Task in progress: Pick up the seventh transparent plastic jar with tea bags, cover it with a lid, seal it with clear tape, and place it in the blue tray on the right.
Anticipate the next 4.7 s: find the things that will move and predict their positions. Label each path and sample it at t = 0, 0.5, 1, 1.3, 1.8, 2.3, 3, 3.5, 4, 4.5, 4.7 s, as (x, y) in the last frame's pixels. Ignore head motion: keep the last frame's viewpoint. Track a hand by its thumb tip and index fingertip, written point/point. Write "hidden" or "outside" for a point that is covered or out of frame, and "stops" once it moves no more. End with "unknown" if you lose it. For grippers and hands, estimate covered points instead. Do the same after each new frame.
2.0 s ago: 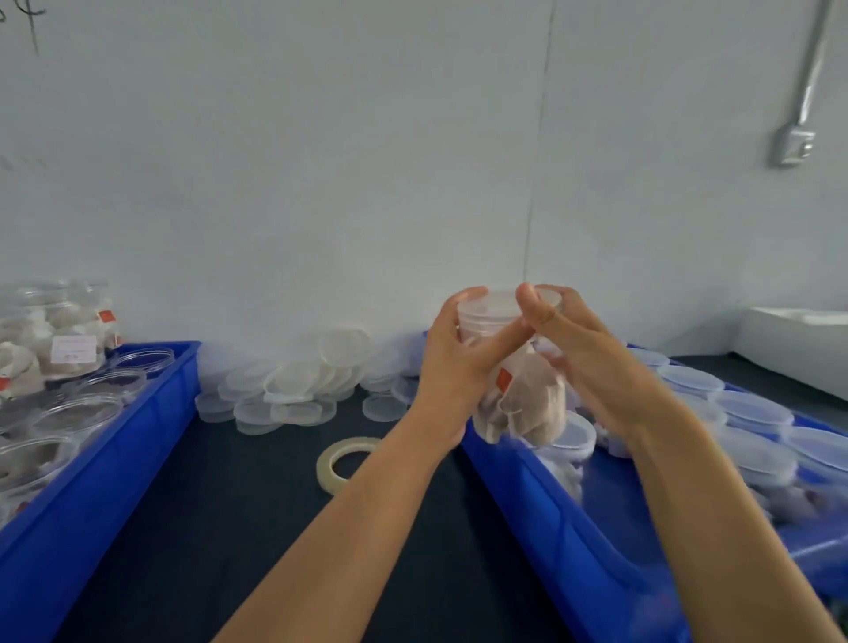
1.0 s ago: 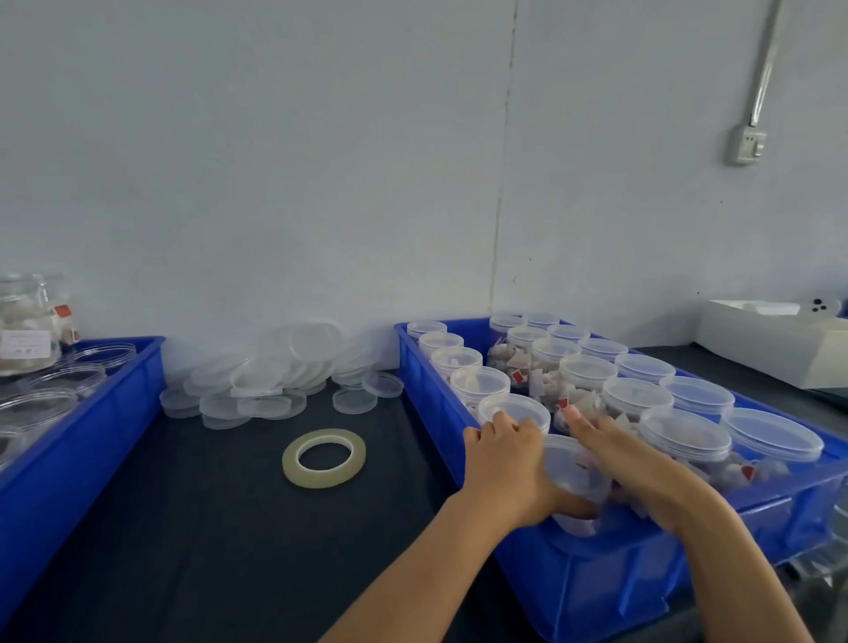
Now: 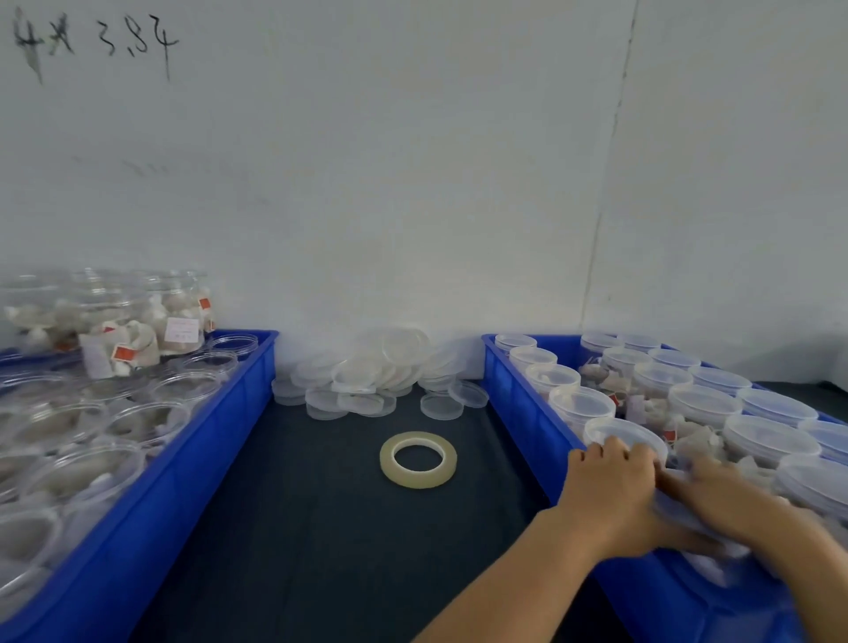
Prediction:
clear labeled jar of tea bags: (118, 338) (118, 338) (118, 338) (118, 338) (118, 331) (236, 308) (354, 426) (339, 442) (334, 442) (338, 443) (352, 443)
translucent round plastic lid: (358, 374) (358, 374) (358, 374) (358, 374) (358, 374) (358, 374) (358, 374) (358, 374) (358, 374) (371, 370) (386, 390)
left hand: (702, 539)/(644, 466) (447, 412)/(429, 397) (170, 345)/(164, 346) (135, 350)/(52, 345) (143, 347)/(107, 341) (250, 304)/(213, 295) (372, 434)/(332, 410) (354, 439)/(315, 415) (346, 443)/(309, 412) (350, 443)/(315, 412) (363, 457)/(331, 412)
right hand: (660, 472)/(682, 483) (435, 386)/(433, 384) (213, 354)/(199, 348) (161, 338)/(155, 337) (139, 324)/(128, 340) (247, 305)/(256, 292) (365, 434)/(373, 414) (382, 416)/(380, 405) (370, 373)/(357, 368) (391, 361)/(379, 350) (402, 377)/(392, 360)

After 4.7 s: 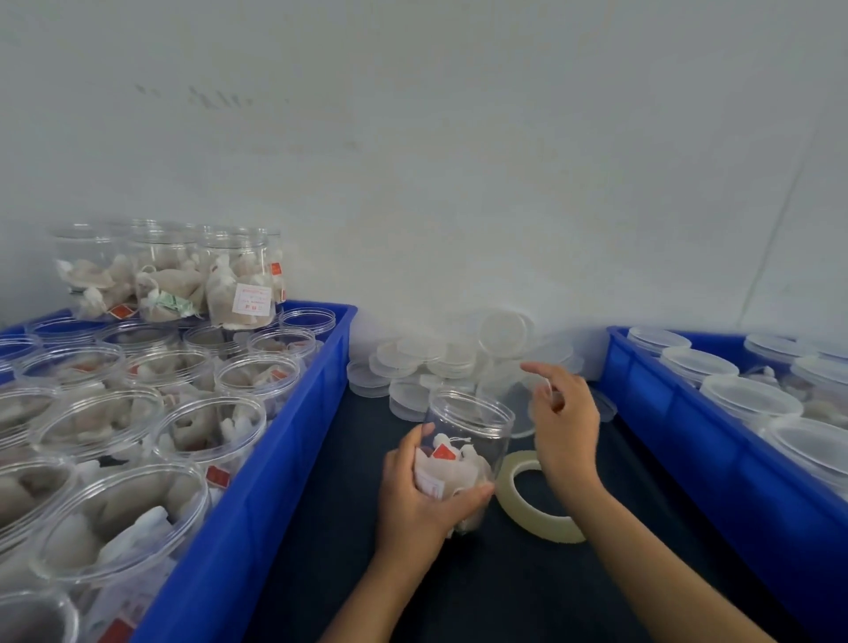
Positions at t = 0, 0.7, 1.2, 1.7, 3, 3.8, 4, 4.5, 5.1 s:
clear labeled jar of tea bags: (460, 460) (481, 464) (489, 470) (470, 452) (464, 458) (483, 459) (476, 463) (468, 467) (455, 471)
translucent round plastic lid: (511, 396) (502, 409) (509, 427) (518, 402) (503, 410) (490, 407) (475, 419) (474, 425) (459, 424)
left hand: (493, 494)/(445, 424) (517, 509)/(465, 427) (523, 520)/(475, 428) (474, 456)/(443, 420) (429, 433)/(462, 430) (525, 534)/(463, 421) (515, 523)/(462, 435) (508, 526)/(447, 431) (505, 499)/(418, 413)
right hand: (537, 382)/(528, 358) (498, 428)/(471, 386) (479, 447)/(457, 403) (495, 391)/(479, 371) (481, 415)/(464, 364) (458, 407)/(468, 361) (437, 428)/(448, 375) (503, 468)/(504, 417) (539, 504)/(541, 505)

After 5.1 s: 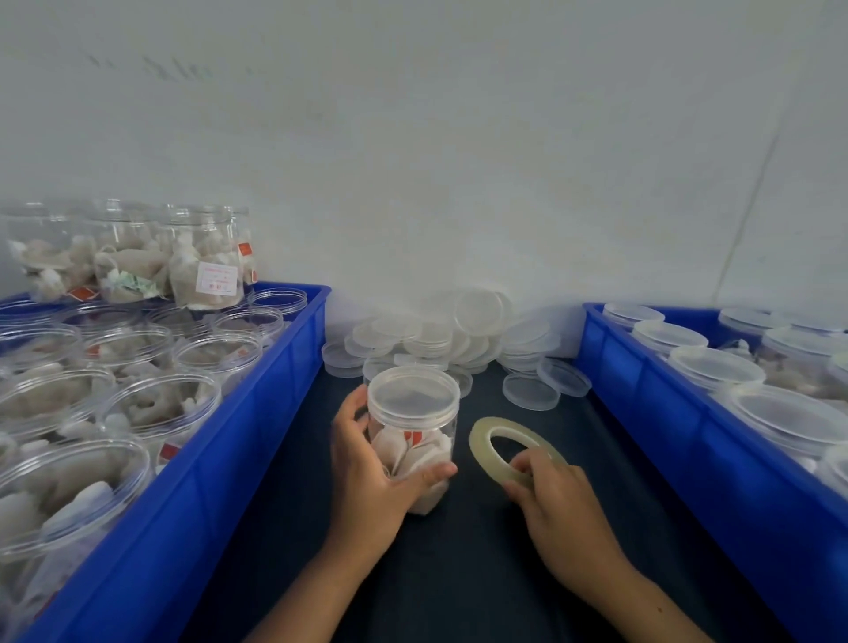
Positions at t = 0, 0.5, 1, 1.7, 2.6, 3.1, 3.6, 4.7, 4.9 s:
roll of clear yellowish tape: (518, 456) (508, 458) (503, 485) (511, 469) (514, 477) (513, 476) (513, 476) (509, 475) (504, 474)
left hand: (461, 467)/(378, 386) (502, 488)/(496, 441) (467, 462)/(472, 418) (480, 475)/(478, 451) (466, 476)/(476, 481) (469, 475)/(470, 478) (471, 471)/(476, 474) stops
right hand: (501, 474)/(504, 475) (500, 471)/(498, 497) (482, 525)/(476, 513) (476, 508)/(482, 510) (473, 522)/(482, 523) stops

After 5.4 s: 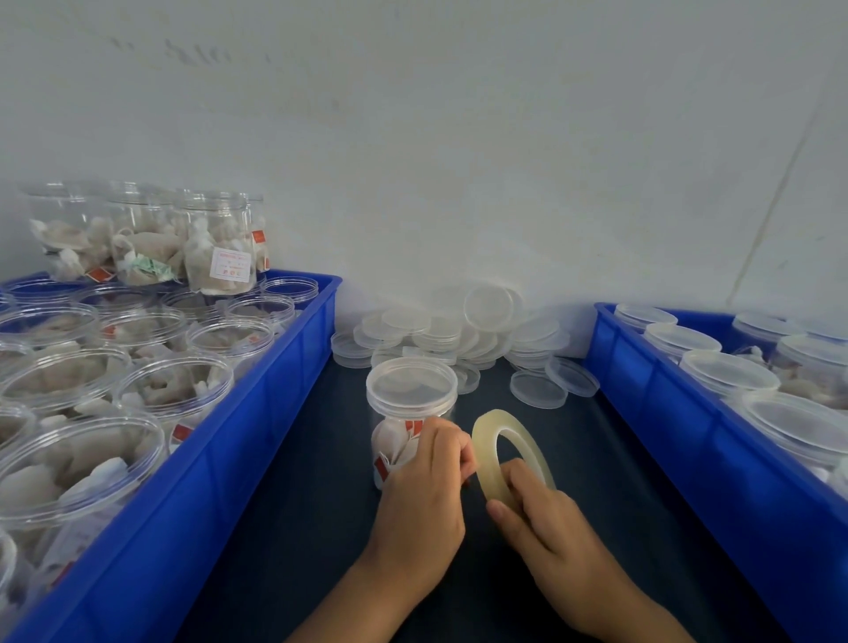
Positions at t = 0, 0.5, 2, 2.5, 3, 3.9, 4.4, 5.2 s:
clear labeled jar of tea bags: (411, 426) (411, 426) (411, 426) (427, 437) (476, 471) (471, 472) stops
translucent round plastic lid: (412, 384) (412, 384) (412, 384) (431, 389) (483, 405) (472, 406) stops
roll of clear yellowish tape: (513, 465) (510, 476) (527, 459) (539, 442) (562, 424) (540, 425) (537, 426) (550, 425)
left hand: (462, 456)/(475, 464) (470, 459)/(484, 451) (474, 446)/(462, 440) (477, 456)/(401, 369) (508, 470)/(443, 361) (499, 443)/(457, 387) (517, 444)/(458, 389) (489, 447)/(447, 394)
right hand: (484, 500)/(491, 508) (489, 485)/(494, 464) (501, 467)/(506, 485) (511, 452)/(504, 472) (517, 436)/(504, 445) (491, 439)/(490, 441) (494, 444)/(492, 444) (518, 438)/(519, 452)

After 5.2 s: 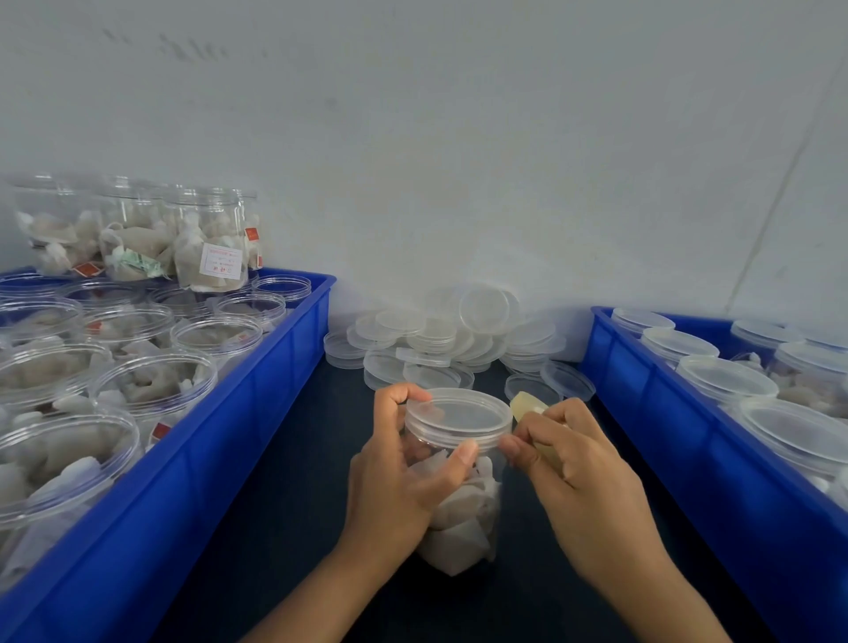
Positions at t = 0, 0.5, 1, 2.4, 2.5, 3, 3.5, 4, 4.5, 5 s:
clear labeled jar of tea bags: (456, 481) (463, 472) (441, 476) (444, 481) (442, 480) (436, 488) (441, 491) (438, 486) stops
translucent round plastic lid: (457, 414) (465, 414) (444, 413) (457, 417) (451, 413) (449, 423) (451, 423) (444, 419) (448, 429) (444, 422)
roll of clear yellowish tape: (542, 430) (540, 445) (548, 441) (536, 441) (537, 437) (540, 436) (538, 459) (526, 458) stops
left hand: (478, 451)/(437, 396) (487, 462)/(453, 397) (481, 453)/(436, 395) (503, 451)/(458, 396) (503, 455)/(443, 396) (491, 469)/(442, 412) (495, 472)/(442, 395) (496, 452)/(440, 391) (486, 468)/(450, 403) (485, 471)/(432, 386)
right hand: (507, 443)/(510, 457) (511, 448)/(503, 442) (504, 446)/(483, 447) (490, 448)/(477, 391) (488, 447)/(474, 386) (509, 458)/(484, 382) (481, 457)/(465, 401) (491, 448)/(469, 388) (493, 457)/(475, 393) (480, 452)/(466, 393)

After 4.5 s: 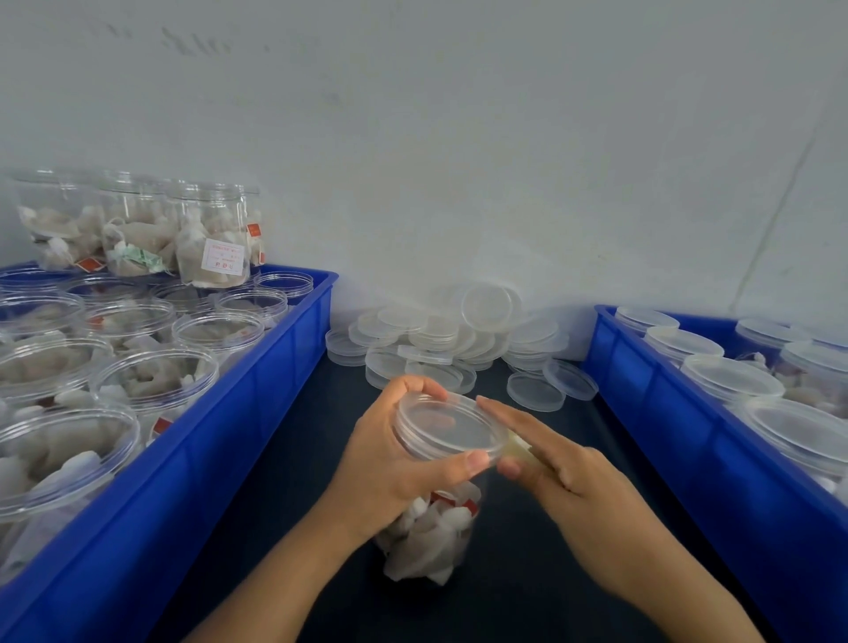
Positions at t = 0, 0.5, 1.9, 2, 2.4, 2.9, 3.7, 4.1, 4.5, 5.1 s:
clear labeled jar of tea bags: (437, 491) (436, 485) (438, 494) (435, 493) (447, 486) (430, 478) (431, 490) (439, 478) (424, 468) (425, 487)
translucent round plastic lid: (450, 426) (446, 419) (451, 422) (448, 421) (457, 412) (438, 403) (450, 420) (460, 409) (442, 408) (439, 414)
roll of clear yellowish tape: (531, 456) (526, 454) (543, 431) (532, 449) (530, 454) (525, 437) (526, 461) (527, 469) (525, 459) (523, 443)
left hand: (489, 465)/(452, 400) (488, 468)/(434, 382) (471, 458)/(450, 393) (470, 463)/(437, 387) (425, 397)/(431, 387) (494, 440)/(435, 383) (466, 472)/(445, 393) (478, 432)/(445, 385) (489, 457)/(439, 377) (473, 453)/(439, 389)
right hand: (496, 455)/(478, 390) (483, 449)/(468, 390) (503, 458)/(471, 395) (481, 452)/(463, 398) (488, 446)/(470, 393) (501, 442)/(513, 353) (490, 450)/(469, 389) (497, 442)/(486, 384) (484, 447)/(472, 380) (503, 444)/(491, 392)

